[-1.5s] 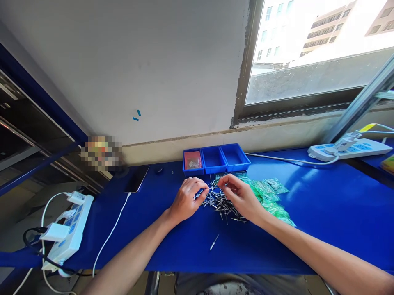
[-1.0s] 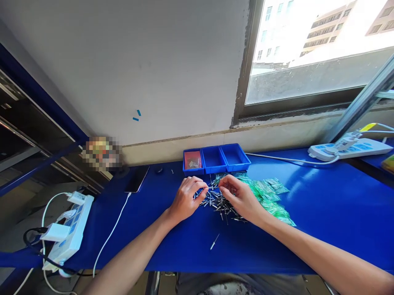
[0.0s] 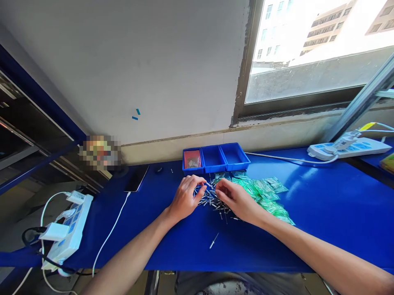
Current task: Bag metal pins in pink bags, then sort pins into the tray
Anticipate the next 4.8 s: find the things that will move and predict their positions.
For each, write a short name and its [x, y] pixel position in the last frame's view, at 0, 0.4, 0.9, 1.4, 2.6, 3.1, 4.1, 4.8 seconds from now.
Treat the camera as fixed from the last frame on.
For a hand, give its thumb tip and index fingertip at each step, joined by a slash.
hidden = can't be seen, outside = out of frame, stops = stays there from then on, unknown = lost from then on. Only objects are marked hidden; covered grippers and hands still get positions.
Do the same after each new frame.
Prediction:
thin metal pin: [211, 187] [222, 170] [222, 163] [212, 161] stops
left hand: [205, 187]/[207, 184] [209, 191]/[210, 184] [211, 193]/[212, 185] [219, 194]/[216, 183] [229, 215]/[218, 179] [223, 194]/[213, 180] [215, 185]/[214, 179] [212, 181]/[211, 182]
right hand: [216, 191]/[219, 194] [222, 173]/[227, 181] [221, 168]/[225, 172] [218, 174]/[220, 178] [220, 189]/[222, 184] [221, 184]/[222, 184] [220, 181]/[223, 183] [221, 179]/[221, 180]

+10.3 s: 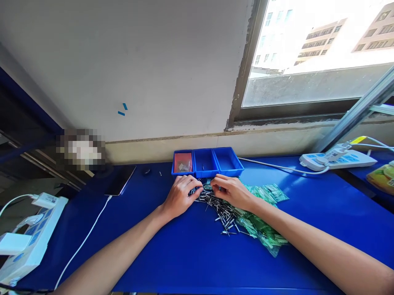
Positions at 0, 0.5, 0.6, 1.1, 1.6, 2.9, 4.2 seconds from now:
thin metal pin: [206, 185] [206, 183] [206, 185] [207, 184] [207, 183] [208, 184] [204, 167]
right hand: [214, 188]/[212, 190] [214, 187]/[213, 189] [215, 187]/[213, 189] [215, 186]/[212, 186] [214, 187]/[212, 188] [214, 187]/[211, 188] [215, 178]/[215, 180]

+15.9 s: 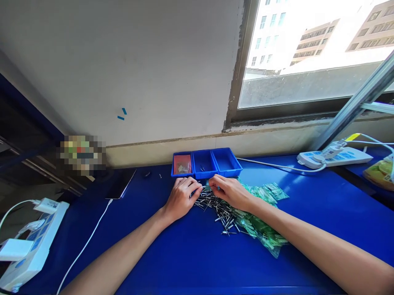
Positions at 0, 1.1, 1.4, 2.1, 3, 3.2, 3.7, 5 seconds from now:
thin metal pin: [206, 185] [214, 169] [214, 169] [202, 167] stops
right hand: [212, 189]/[211, 189] [219, 174]/[221, 176] [219, 173]/[222, 176] [213, 182]/[215, 186] [209, 194]/[206, 193] [210, 193]/[208, 194] [211, 190]/[210, 192] [213, 188]/[211, 189]

